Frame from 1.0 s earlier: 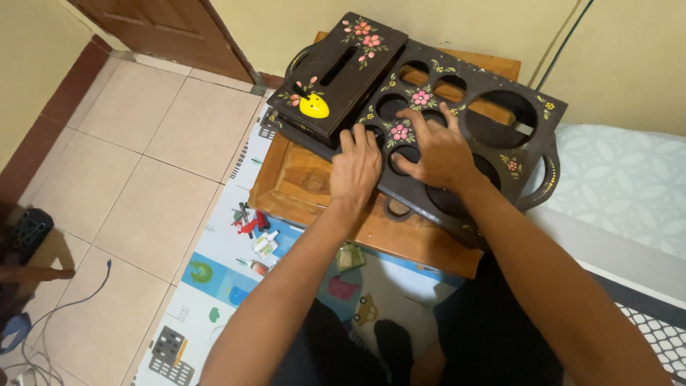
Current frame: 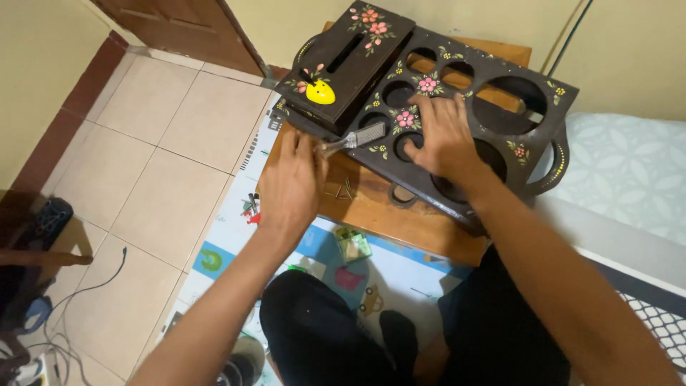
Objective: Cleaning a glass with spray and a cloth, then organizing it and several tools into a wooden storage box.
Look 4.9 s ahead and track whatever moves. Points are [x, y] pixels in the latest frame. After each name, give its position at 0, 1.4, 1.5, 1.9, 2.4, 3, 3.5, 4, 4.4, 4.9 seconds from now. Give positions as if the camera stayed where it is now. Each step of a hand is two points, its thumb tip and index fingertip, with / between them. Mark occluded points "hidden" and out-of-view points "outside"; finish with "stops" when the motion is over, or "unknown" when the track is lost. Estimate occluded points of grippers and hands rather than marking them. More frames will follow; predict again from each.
silver metal tool: [359, 137] [225, 254] [207, 270] [181, 312] [178, 331] [228, 331] hidden hidden hidden hidden
dark wooden slotted lid with yellow ornament: [345, 59] [345, 59] [345, 59] [345, 59] [345, 59] [345, 59] [345, 59] [345, 59] [306, 52] [280, 42]
left hand: [322, 159]/[307, 148] [216, 267]/[213, 261] [199, 281]/[199, 276] [178, 318]/[179, 316] [186, 340]/[179, 322] [190, 320]/[187, 309] [254, 197]/[229, 176] [318, 118]/[235, 60] [297, 117]/[252, 64] [264, 93]/[238, 65]
right hand: [406, 145]/[407, 103] [234, 261]/[229, 240] [214, 275]/[210, 261] [184, 309]/[183, 306] [179, 339]/[170, 327] [236, 336]/[228, 325] [287, 213]/[282, 198] [350, 190]/[349, 165] [348, 195]/[348, 169] [348, 196]/[346, 174]

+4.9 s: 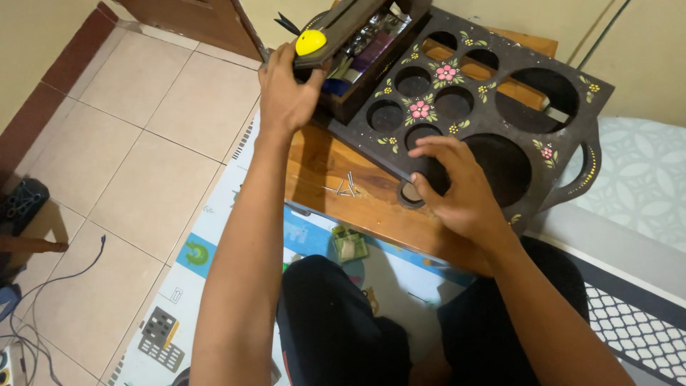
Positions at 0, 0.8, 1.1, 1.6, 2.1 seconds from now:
dark wooden slotted lid with yellow ornament: [338, 21] [357, 35] stops
left hand: [321, 71]/[294, 41] [356, 121]/[303, 53] [338, 83]/[310, 59] [340, 78]/[306, 51] [337, 86]/[325, 31]

